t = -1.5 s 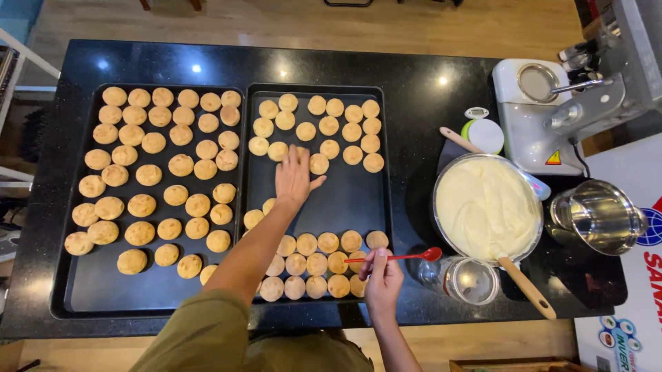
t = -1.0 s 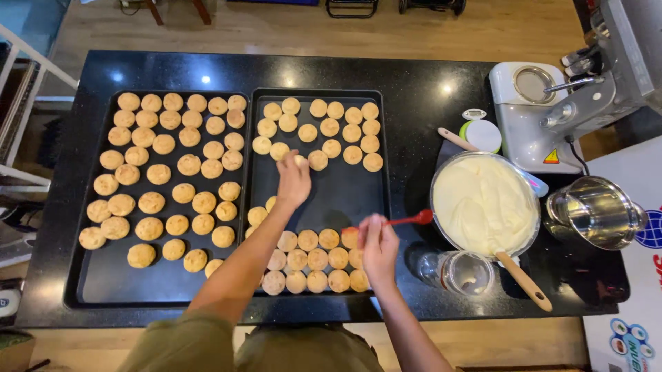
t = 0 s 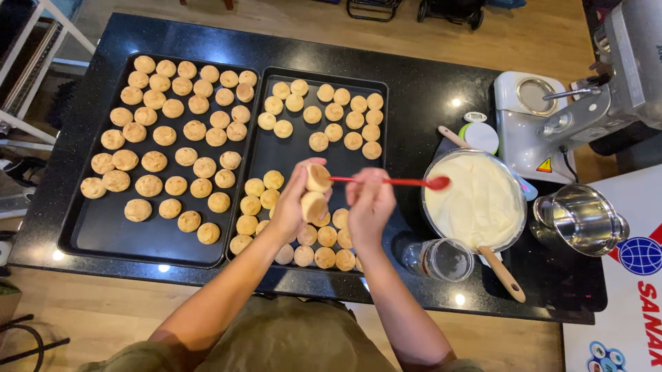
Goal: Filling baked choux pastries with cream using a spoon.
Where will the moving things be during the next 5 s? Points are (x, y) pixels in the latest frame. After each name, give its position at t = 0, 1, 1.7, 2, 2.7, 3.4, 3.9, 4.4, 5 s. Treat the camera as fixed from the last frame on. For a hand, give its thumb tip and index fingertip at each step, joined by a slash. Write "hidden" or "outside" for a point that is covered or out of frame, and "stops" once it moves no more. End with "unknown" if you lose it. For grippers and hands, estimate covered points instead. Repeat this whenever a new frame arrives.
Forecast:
long red plastic spoon: (391, 181) (383, 222) (380, 214) (376, 204) (384, 207) (375, 189) (377, 182) (397, 160) (376, 182)
pair of golden choux pastries: (316, 192) (331, 195) (294, 182) (292, 183) (286, 184) stops
pair of golden choux pastries: hidden hidden hidden hidden (300, 103) (300, 103) (305, 112) (328, 136) (337, 160)
single golden choux pastry: (299, 88) (299, 88) (299, 88) (299, 88) (273, 74) stops
left hand: (307, 171)/(328, 166) (313, 174)/(329, 167) (306, 187)/(294, 174) (321, 168)/(299, 142) (277, 79)/(274, 59) (300, 93)/(290, 72) (318, 138)/(316, 109) (322, 119)/(333, 116) (327, 139)/(346, 135)
right hand: (374, 175)/(357, 184) (362, 209)/(347, 214) (366, 207)/(355, 218) (362, 197)/(351, 208) (371, 200)/(360, 209) (362, 180)/(351, 192) (363, 175)/(353, 186) (383, 152)/(369, 160) (350, 157)/(349, 156)

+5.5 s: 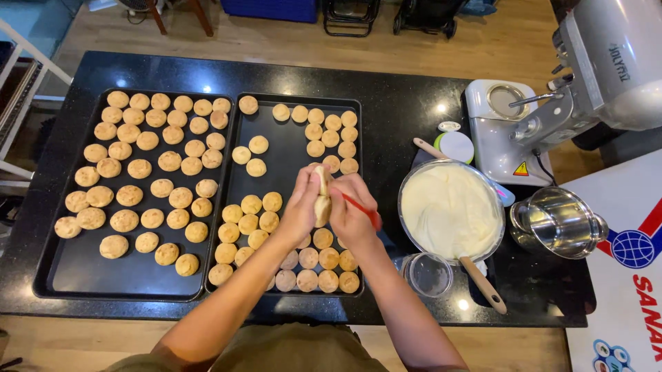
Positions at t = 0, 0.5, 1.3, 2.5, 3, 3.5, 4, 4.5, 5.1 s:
long red plastic spoon: (358, 206) (371, 219) (352, 220) (367, 222) (369, 216) (366, 202) (349, 194) (356, 205) (354, 229)
pair of golden choux pastries: (322, 195) (318, 196) (316, 206) (276, 202) (292, 211) stops
pair of golden choux pastries: (248, 161) (248, 161) (248, 161) (248, 161) (246, 154) (270, 171) (308, 204) (324, 203) (315, 212)
left hand: (314, 175)/(328, 169) (300, 177)/(321, 170) (299, 186)/(319, 181) (310, 200)/(294, 185) (267, 162)/(242, 139) (268, 154)/(266, 153) (299, 177)/(324, 178) (321, 193)/(332, 188) (301, 185)/(325, 182)
right hand: (335, 185)/(330, 188) (358, 209)/(347, 217) (334, 218)/(329, 222) (353, 213)/(341, 222) (355, 208)/(343, 217) (351, 195)/(339, 204) (324, 187)/(319, 194) (333, 197)/(331, 205) (328, 221)/(322, 230)

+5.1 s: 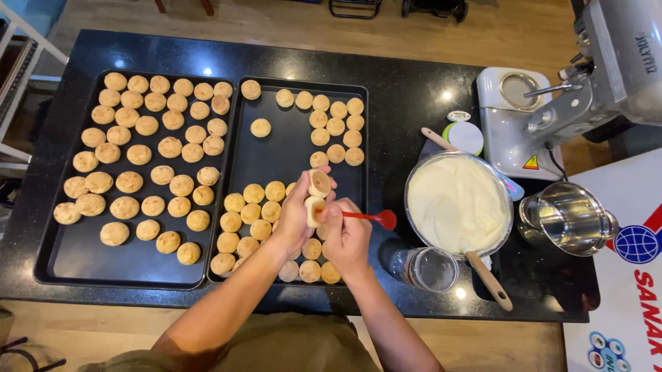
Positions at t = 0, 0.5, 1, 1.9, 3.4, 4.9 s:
long red plastic spoon: (358, 215) (384, 218) (392, 224) (409, 189) (398, 178) (402, 232)
pair of golden choux pastries: (327, 157) (327, 157) (327, 157) (341, 183) (345, 201) (340, 198)
left hand: (303, 170)/(328, 167) (316, 173)/(325, 168) (335, 188)/(318, 171) (332, 154)/(353, 154) (337, 173)/(354, 170) (360, 190)/(351, 182)
right hand: (331, 206)/(325, 216) (374, 210)/(357, 216) (381, 214)/(366, 224) (392, 173)/(377, 184) (369, 176)/(358, 188) (389, 221)/(376, 236)

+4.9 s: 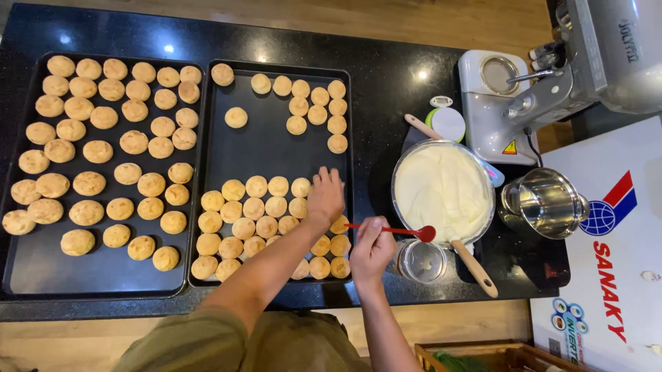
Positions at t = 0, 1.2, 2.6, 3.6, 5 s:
long red plastic spoon: (390, 229) (394, 195) (373, 218) (408, 214) (363, 171)
pair of golden choux pastries: (337, 134) (324, 136) (329, 193) (339, 194) hidden
pair of golden choux pastries: (297, 116) (297, 116) (297, 116) (297, 116) (315, 185)
left hand: (343, 184)/(334, 175) (326, 135)/(324, 128) (306, 164)/(329, 159) (351, 181)/(336, 169) (300, 150)/(329, 152)
right hand: (376, 219)/(364, 234) (380, 186)/(367, 200) (341, 207)/(334, 211) (395, 204)/(377, 215) (338, 162)/(330, 171)

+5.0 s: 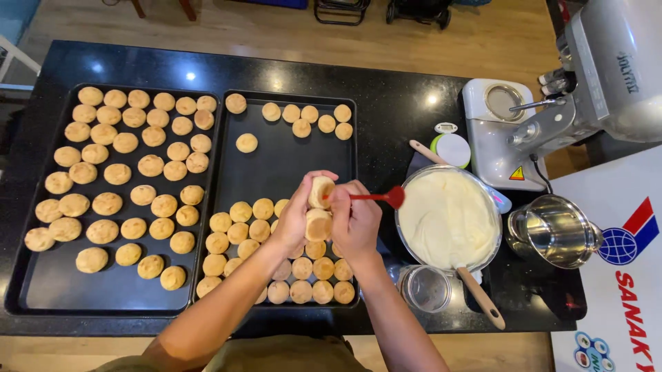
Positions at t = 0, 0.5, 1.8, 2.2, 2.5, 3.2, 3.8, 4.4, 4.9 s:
long red plastic spoon: (365, 197) (384, 203) (352, 257) (374, 238) (393, 247) (405, 244) (386, 197) (406, 231) (419, 245)
pair of golden choux pastries: (320, 209) (326, 223) (314, 214) (325, 197) (335, 174) (333, 189) stops
pair of golden choux pastries: (335, 127) (335, 127) (335, 127) (335, 127) (335, 127) (329, 130) (339, 199) (323, 218) (327, 230)
left hand: (305, 175)/(334, 177) (314, 194)/(334, 191) (301, 192)/(323, 194) (311, 177)/(326, 180) (341, 176)/(334, 165) (343, 141)/(345, 123) (327, 168)/(348, 171) (312, 187)/(337, 189) (321, 198)/(348, 196)
right hand: (341, 188)/(334, 197) (357, 200)/(343, 212) (325, 237)/(321, 240) (362, 225)/(346, 228) (380, 234)/(366, 238) (391, 230)/(375, 232) (374, 186)/(366, 189) (374, 214)/(362, 222) (385, 228)/(370, 235)

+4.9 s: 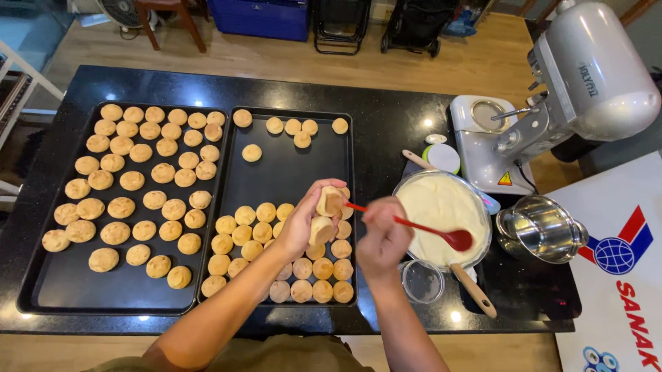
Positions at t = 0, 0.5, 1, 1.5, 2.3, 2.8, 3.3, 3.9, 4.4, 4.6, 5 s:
long red plastic spoon: (409, 223) (394, 208) (393, 209) (364, 225) (373, 227) (372, 224) (374, 214) (369, 177) (387, 205) (372, 219) (408, 230)
pair of golden choux pastries: (326, 216) (331, 221) (332, 219) (326, 211) (306, 193) (291, 199) stops
pair of golden choux pastries: (306, 133) (306, 133) (306, 133) (306, 133) (306, 133) (306, 133) (310, 134) (324, 191) (330, 212) (333, 217) (322, 206)
left hand: (319, 188)/(344, 187) (323, 191)/(349, 195) (326, 194)/(344, 194) (315, 187)/(334, 184) (307, 185)/(311, 181) (313, 167)/(307, 149) (325, 140)/(314, 127) (319, 162)/(340, 169) (326, 180)/(349, 188) (332, 186)/(349, 193) (309, 179)/(332, 180)
right hand: (377, 208)/(365, 217) (372, 203)/(355, 210) (368, 200)/(353, 211) (338, 219)/(332, 225) (358, 220)/(346, 228) (358, 217)/(346, 225) (360, 207)/(347, 214) (350, 166)/(342, 176) (353, 194)/(345, 205) (352, 199)/(345, 207) (382, 213)/(366, 222)

